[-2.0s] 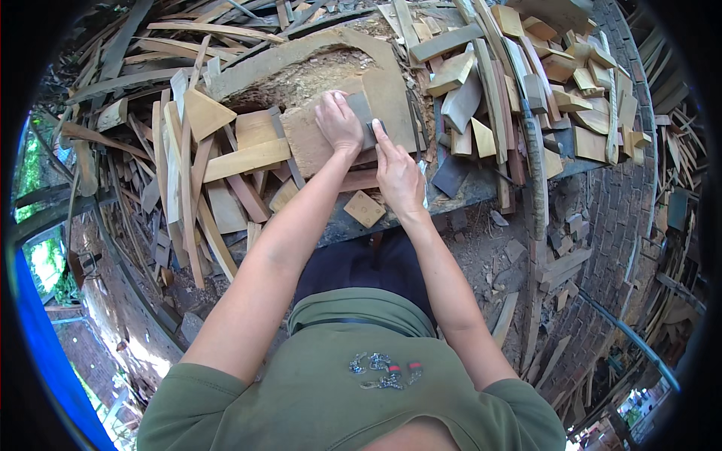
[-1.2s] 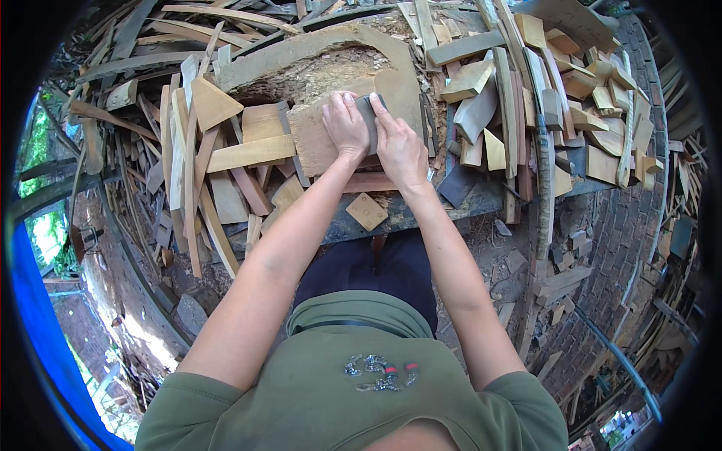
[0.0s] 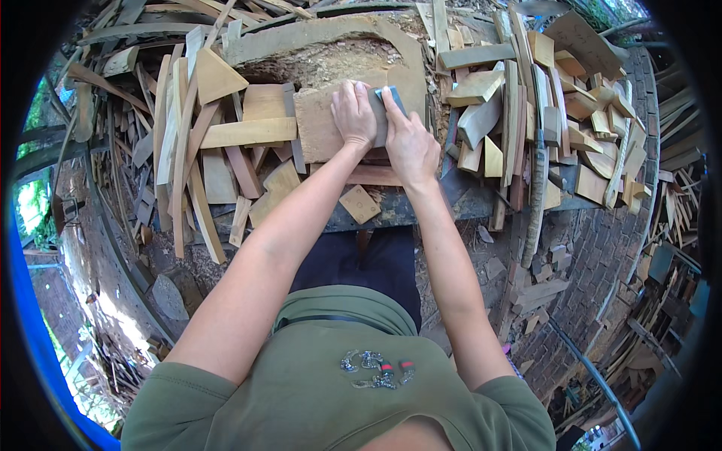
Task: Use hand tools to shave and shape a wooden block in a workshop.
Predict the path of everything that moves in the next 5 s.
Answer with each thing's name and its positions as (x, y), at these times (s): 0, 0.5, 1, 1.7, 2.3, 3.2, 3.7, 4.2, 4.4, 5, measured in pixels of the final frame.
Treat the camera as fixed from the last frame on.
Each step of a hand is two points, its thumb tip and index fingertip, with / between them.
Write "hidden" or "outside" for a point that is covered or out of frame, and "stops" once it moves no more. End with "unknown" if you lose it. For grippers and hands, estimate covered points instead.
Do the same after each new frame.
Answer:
small grey-brown wooden block: (376, 115) (372, 115) (371, 115) (361, 113) (368, 114) (372, 114) (360, 114) (337, 99) (347, 100) (367, 114)
dark metal shaving blade tool: (396, 103) (394, 120) (396, 131) (388, 128) (391, 105) (398, 125) (390, 148) (378, 135) (385, 112) (391, 113)
left hand: (358, 83)/(364, 90) (356, 85)/(361, 91) (354, 85)/(359, 92) (347, 83)/(350, 89) (353, 83)/(356, 88) (354, 82)/(356, 87) (345, 83)/(348, 87) (322, 71)/(325, 79) (341, 80)/(339, 86) (350, 84)/(354, 89)
right hand: (394, 124)/(385, 96) (394, 135)/(385, 108) (391, 142)/(385, 114) (385, 140)/(383, 118) (387, 123)/(387, 101) (392, 146)/(394, 119) (384, 166)/(385, 139) (365, 145)/(362, 117) (376, 130)/(373, 105) (384, 129)/(382, 105)

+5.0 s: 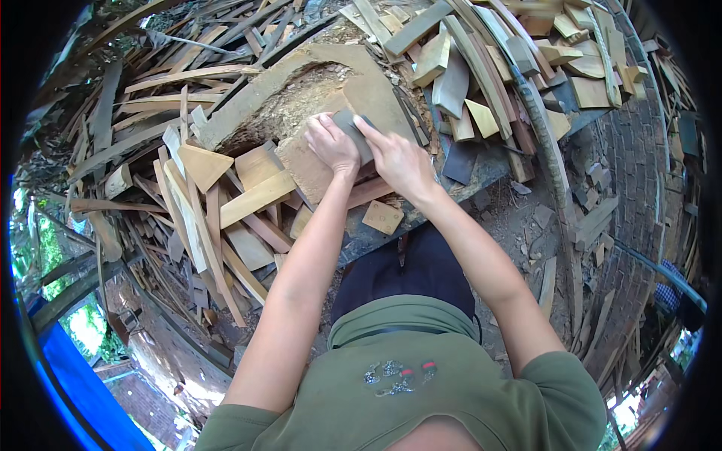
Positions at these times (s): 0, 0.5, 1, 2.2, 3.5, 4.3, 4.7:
dark metal shaving blade tool: (370, 125) (373, 113) (370, 121) (364, 115) (361, 115) (362, 110) (356, 105)
right hand: (371, 143)/(359, 122) (375, 136)/(358, 112) (377, 140)/(357, 119) (373, 127)/(361, 109) (370, 131)/(356, 111) (370, 128)/(357, 111) (363, 122)/(348, 105)

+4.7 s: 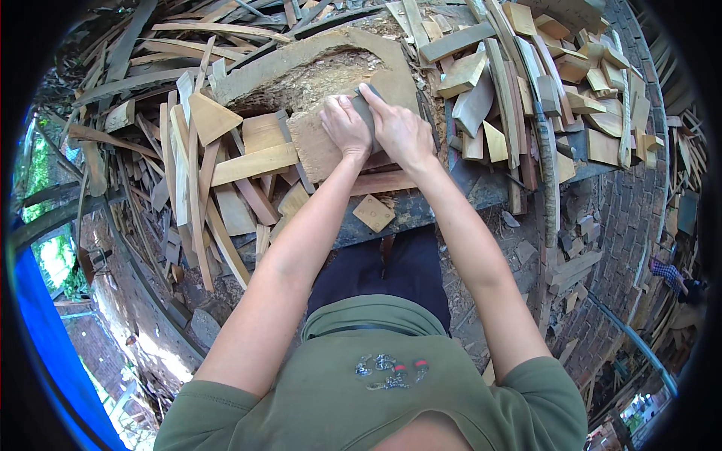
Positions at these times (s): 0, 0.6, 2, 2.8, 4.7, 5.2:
dark metal shaving blade tool: (375, 96) (387, 121) (389, 132) (379, 109) (390, 141) (388, 131)
right hand: (377, 114)/(366, 94) (389, 141)/(375, 115) (390, 151)/(381, 125) (379, 127)/(370, 107) (391, 152)/(383, 129) (388, 146)/(381, 122)

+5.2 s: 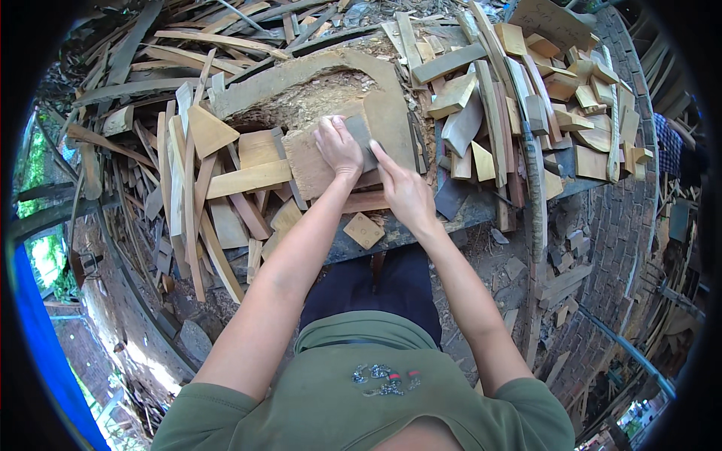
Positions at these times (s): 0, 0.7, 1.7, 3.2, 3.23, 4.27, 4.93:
dark metal shaving blade tool: (381, 152) (378, 144) (418, 196) (426, 187) stops
left hand: (336, 118)/(340, 121) (336, 118)/(341, 121) (349, 141)/(373, 126) (365, 134)/(345, 118) (365, 134)/(344, 120) (370, 173)/(364, 124) (374, 174)/(378, 126)
right hand: (381, 167)/(375, 144) (377, 160)/(371, 137) (421, 211)/(422, 183) (429, 202)/(432, 176) stops

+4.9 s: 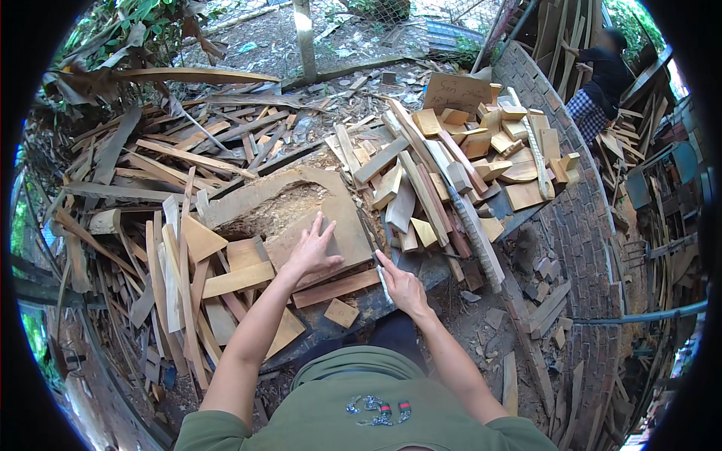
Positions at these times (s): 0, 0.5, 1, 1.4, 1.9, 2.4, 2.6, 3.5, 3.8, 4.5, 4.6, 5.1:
small grey-brown wooden block: (327, 241) (328, 234) (326, 236) (324, 240) (324, 240) (328, 241) (328, 239) (327, 238) (325, 238) (327, 247) (330, 247) (330, 257)
dark metal shaving blade tool: (378, 260) (379, 260) (376, 264) (373, 266) (367, 261) (344, 259) (340, 249) (340, 247) (363, 264) (370, 265) stops
left hand: (338, 263)/(334, 224) (340, 243)/(321, 215) (341, 250)/(309, 232) (340, 261)/(310, 241) (320, 254)/(311, 240) (319, 230)/(317, 223) (315, 229)/(314, 223) (314, 228)/(312, 223) (327, 229)/(311, 223) (333, 265)/(323, 219) (334, 265)/(320, 224) (337, 261)/(316, 231)

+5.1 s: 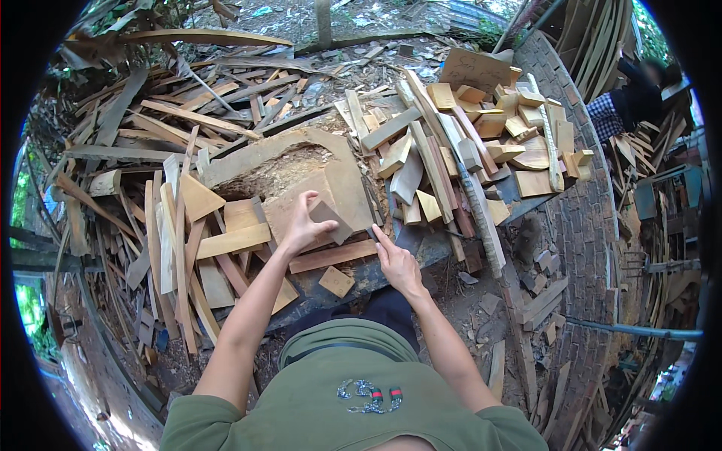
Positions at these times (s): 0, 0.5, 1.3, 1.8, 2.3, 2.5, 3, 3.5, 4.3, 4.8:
small grey-brown wooden block: (331, 222) (315, 217) (326, 211) stops
dark metal shaving blade tool: (373, 235) (378, 233) (362, 232) (344, 227) (335, 210) (336, 215) (340, 215) (335, 208) (332, 204) (323, 195)
left hand: (337, 228)/(319, 194) (328, 232)/(309, 221) (338, 243)/(308, 184) (342, 235)/(306, 192) stops
right hand: (379, 245)/(378, 225) (381, 244)/(381, 223) (367, 243)/(364, 222) (349, 235)/(344, 216) (343, 221)/(337, 202) (345, 225)/(338, 206) (345, 224)/(339, 204) (345, 217)/(338, 199) (339, 212)/(332, 194) (333, 204)/(327, 188)

